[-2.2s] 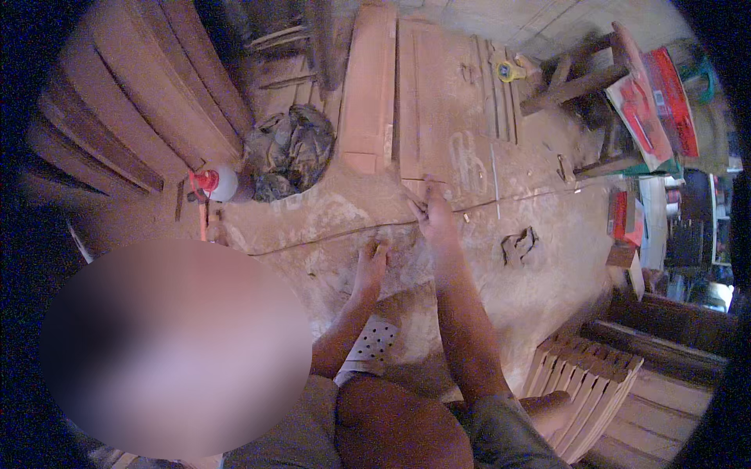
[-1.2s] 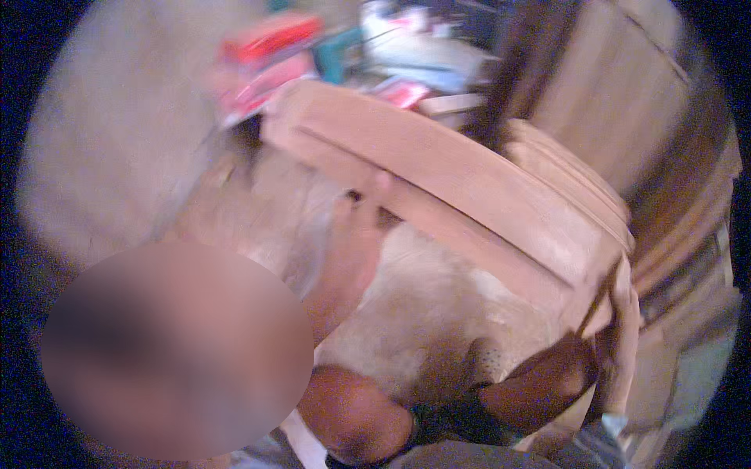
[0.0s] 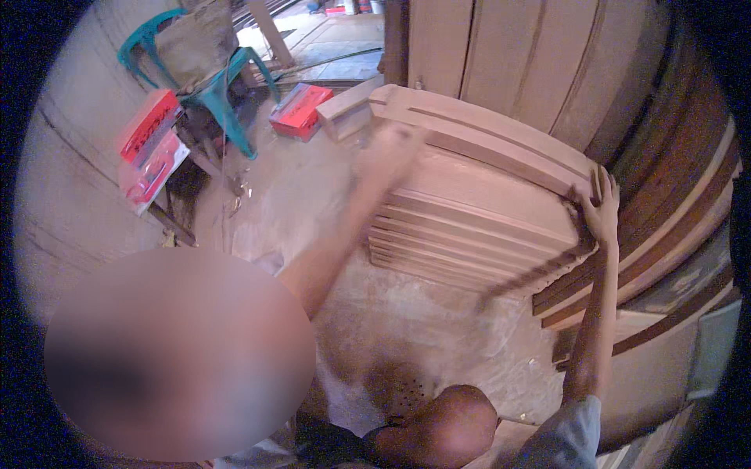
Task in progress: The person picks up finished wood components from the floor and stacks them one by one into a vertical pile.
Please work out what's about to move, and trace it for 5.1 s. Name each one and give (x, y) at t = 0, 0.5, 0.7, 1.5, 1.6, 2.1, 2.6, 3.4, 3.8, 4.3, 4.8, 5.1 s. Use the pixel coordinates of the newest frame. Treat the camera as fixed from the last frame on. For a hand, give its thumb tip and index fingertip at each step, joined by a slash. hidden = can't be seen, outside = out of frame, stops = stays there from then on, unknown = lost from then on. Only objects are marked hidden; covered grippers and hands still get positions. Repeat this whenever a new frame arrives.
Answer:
wooden panel with grooved border: (157, 354) (157, 354) (157, 354) (157, 354) (157, 354) (154, 345) (162, 354) (186, 351) (186, 349) (224, 334) (370, 230) (487, 200)
left hand: (433, 128)/(410, 133) (414, 134)/(364, 110) (416, 133)/(366, 111) (284, 222)/(274, 191) (269, 243)/(263, 217) (205, 369)/(186, 364) (206, 377)/(198, 378) (201, 363)/(210, 357) (213, 366)/(221, 352) (191, 341)/(201, 324) (317, 209)/(338, 197) (444, 190)/(446, 191)

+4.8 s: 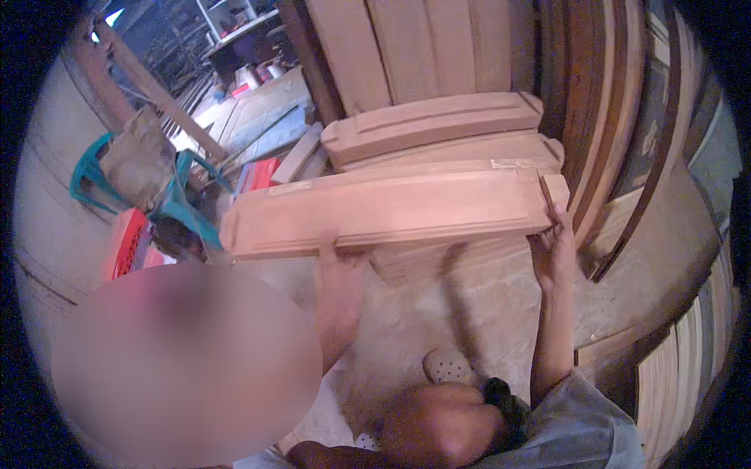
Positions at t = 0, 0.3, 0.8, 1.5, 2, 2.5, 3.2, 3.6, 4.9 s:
wooden panel with grooved border: (393, 209) (459, 158) (445, 161) (425, 156) (438, 145) stops
wooden panel with raised center: (216, 441) (216, 441) (216, 441) (216, 441) (216, 441) (227, 439) (224, 434) (266, 419) (433, 109)
left hand: (328, 238)/(338, 225) (422, 175)/(421, 180) (408, 194)/(383, 193) (376, 190)/(334, 175) (258, 406)/(250, 408) (280, 444)/(265, 441) (261, 424)/(245, 421) (287, 408)/(278, 404) (405, 132)/(396, 139)
right hand: (555, 203)/(539, 192) (583, 155)/(572, 144) (562, 145)/(572, 146) (544, 159)/(556, 145) (490, 260)/(503, 240) (410, 292)/(407, 277) (319, 384)/(317, 377) (304, 387)/(314, 376) (564, 90)/(550, 90)

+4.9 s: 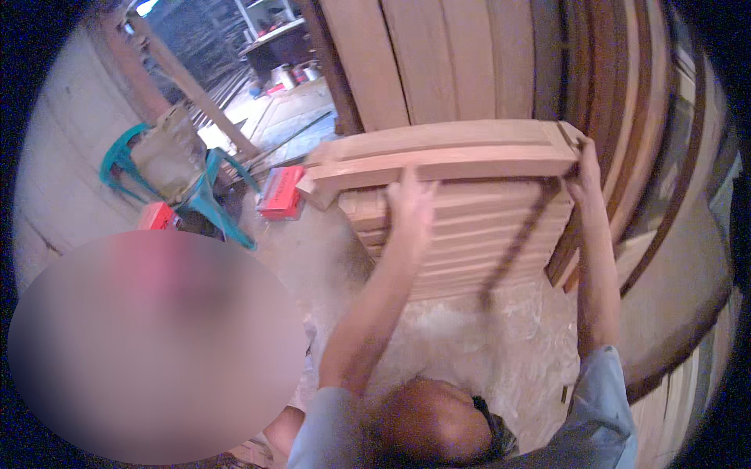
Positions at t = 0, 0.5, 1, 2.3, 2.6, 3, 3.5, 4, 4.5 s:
wooden panel with raised center: (446, 150) (446, 141) (453, 138) (433, 127) stops
wooden panel with grooved border: (222, 442) (222, 442) (222, 442) (222, 442) (222, 442) (224, 446) (224, 446) (207, 439) (257, 426)
left hand: (418, 170)/(412, 173) (411, 158)/(387, 168) (372, 165)/(332, 147) (334, 241)/(328, 233) (292, 390)/(285, 375) (277, 457)/(263, 456) (274, 463)/(259, 457) (249, 439)/(238, 437) (291, 435)/(291, 434)
right hand: (581, 133)/(567, 131) (543, 127)/(557, 115) (551, 122)/(554, 119) (564, 219)/(579, 206) (465, 354)/(468, 340) (393, 364)/(396, 351) (413, 366)/(413, 356) (312, 385)/(318, 383) (306, 402)/(319, 395)

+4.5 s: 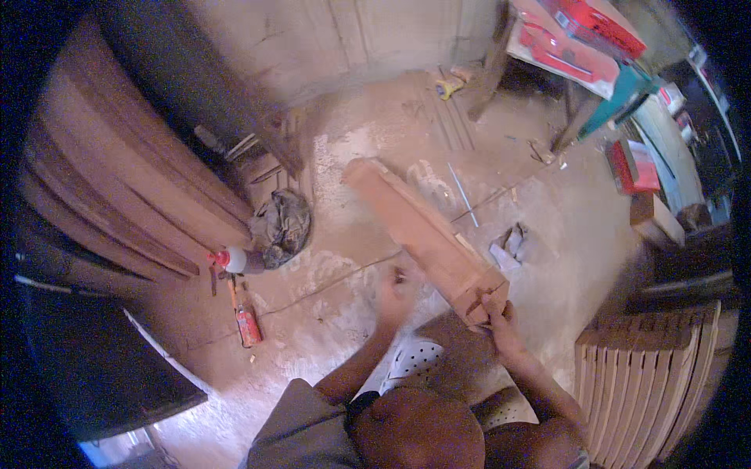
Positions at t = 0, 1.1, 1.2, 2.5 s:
wooden panel with grooved border: (425, 240) hidden hidden (693, 393)
left hand: (415, 279)/(408, 271) (673, 359)/(682, 340) (677, 367)/(684, 349) (689, 347)/(696, 305)

